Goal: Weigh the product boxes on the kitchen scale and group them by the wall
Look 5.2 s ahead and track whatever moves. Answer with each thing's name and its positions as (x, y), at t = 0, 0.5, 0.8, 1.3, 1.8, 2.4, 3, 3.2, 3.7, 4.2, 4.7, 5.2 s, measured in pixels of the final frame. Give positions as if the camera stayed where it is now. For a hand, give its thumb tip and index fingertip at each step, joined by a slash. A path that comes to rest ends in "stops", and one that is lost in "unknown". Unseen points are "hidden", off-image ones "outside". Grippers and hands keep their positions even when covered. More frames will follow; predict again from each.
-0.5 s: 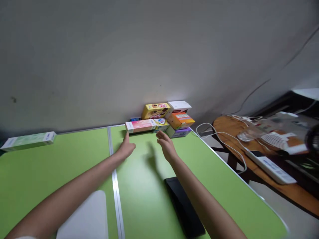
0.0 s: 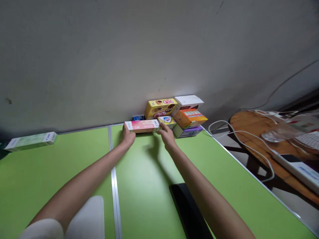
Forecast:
pink and white toothpaste box: (142, 125) (97, 199) (83, 230) (85, 226) (91, 221) (38, 138) (36, 139) (33, 138) stops
silver R&O toothpaste box: (143, 131) (143, 131) (143, 131) (143, 131) (143, 131) (143, 131) (143, 131) (143, 131) (143, 131) (144, 128) (126, 157) (82, 232)
right hand: (158, 132)/(158, 122) outside/(128, 199) outside/(113, 232) outside/(166, 226) outside/(112, 214) (44, 147)/(51, 131) (43, 146)/(48, 132) (40, 146)/(44, 133) (81, 167)/(76, 155) (156, 140)/(153, 133) (147, 165)/(142, 148) outside/(111, 209)

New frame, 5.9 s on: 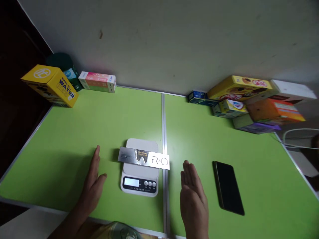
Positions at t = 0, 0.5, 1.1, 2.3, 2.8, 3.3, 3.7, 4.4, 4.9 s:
silver R&O toothpaste box: (144, 158) (136, 130) (105, 77) (96, 73) stops
yellow soap box: (231, 106) (231, 106) (231, 106) (231, 106) (231, 106) (230, 103) (220, 110) (145, 156) (145, 156)
left hand: (105, 173)/(98, 149) (111, 145)/(107, 124) (92, 84)/(85, 69) (142, 113)/(150, 107) (232, 115)/(236, 102) (232, 104)/(223, 96) (218, 109)/(211, 102) (131, 164)/(127, 145) (114, 159)/(116, 137)
right hand: (182, 182)/(189, 163) (154, 151)/(159, 133) (112, 84)/(116, 72) (160, 123)/(153, 113) (248, 115)/(247, 104) (241, 113)/(252, 105) (240, 129)/(239, 115) (165, 182)/(167, 162) (176, 175)/(176, 158)

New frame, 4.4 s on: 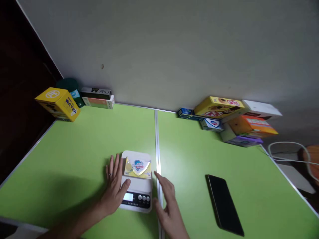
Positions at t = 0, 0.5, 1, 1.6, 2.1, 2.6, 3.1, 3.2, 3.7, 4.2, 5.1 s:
yellow soap box: (138, 168) (138, 168) (134, 161) (89, 109) stops
white and blue soap box: (212, 125) (212, 125) (212, 125) (212, 125) (212, 125) (212, 125) (214, 121) (213, 122) (192, 138) (169, 152) (136, 168)
left hand: (125, 176)/(122, 157) (109, 170)/(112, 148) (123, 165)/(131, 151) (92, 122)/(94, 112) (92, 119)/(92, 108) (128, 144)/(135, 141) (211, 136)/(212, 130) (211, 132)/(210, 125) (189, 140)/(185, 124) (164, 157)/(166, 145) (107, 173)/(111, 144)
right hand: (157, 195)/(159, 174) (167, 186)/(167, 170) (142, 166)/(137, 155) (95, 113)/(92, 111) (92, 110)/(89, 108) (133, 143)/(128, 138) (225, 127)/(227, 122) (225, 125)/(226, 122) (206, 145)/(209, 132) (182, 169)/(176, 149) (165, 179)/(165, 157)

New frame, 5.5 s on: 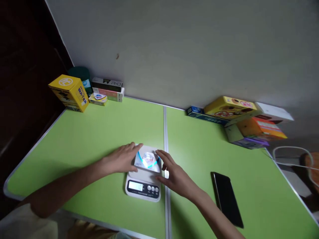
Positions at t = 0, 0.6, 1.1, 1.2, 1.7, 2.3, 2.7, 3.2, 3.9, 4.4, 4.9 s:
white and blue soap box: (148, 161) (106, 99) (99, 94) stops
yellow chocolate snack box: (230, 108) (230, 108) (230, 108) (230, 108) (230, 108) (230, 108) (228, 106) (218, 116) (157, 156) (157, 156) (158, 134)
left hand: (136, 170)/(143, 146) (101, 115)/(96, 101) (101, 111)/(101, 98) (101, 111)/(101, 98) (102, 110)/(101, 96) (174, 136)/(177, 124) (232, 110)/(232, 94) (220, 115)/(219, 103) (125, 157)/(123, 130) (111, 156)/(111, 135) (134, 138)/(137, 121)
right hand: (159, 176)/(155, 153) (109, 106)/(109, 95) (104, 99)/(100, 95) (103, 100)/(100, 95) (117, 106)/(120, 95) (179, 134)/(174, 126) (247, 118)/(249, 111) (244, 133)/(256, 121) (183, 173)/(184, 149) (196, 176)/(197, 153) (173, 143)/(172, 131)

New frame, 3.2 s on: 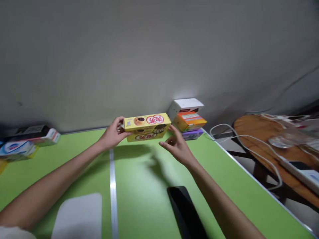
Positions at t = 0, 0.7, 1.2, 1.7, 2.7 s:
yellow chocolate snack box: (147, 127) (65, 223) (65, 223) (62, 189) (70, 130)
left hand: (131, 133)/(129, 121) outside/(19, 201) outside/(0, 218) (33, 209)/(38, 180) (67, 153)/(70, 142)
right hand: (160, 141)/(168, 124) (97, 235)/(101, 192) (107, 235)/(110, 194) (75, 196)/(83, 174) (77, 130)/(81, 122)

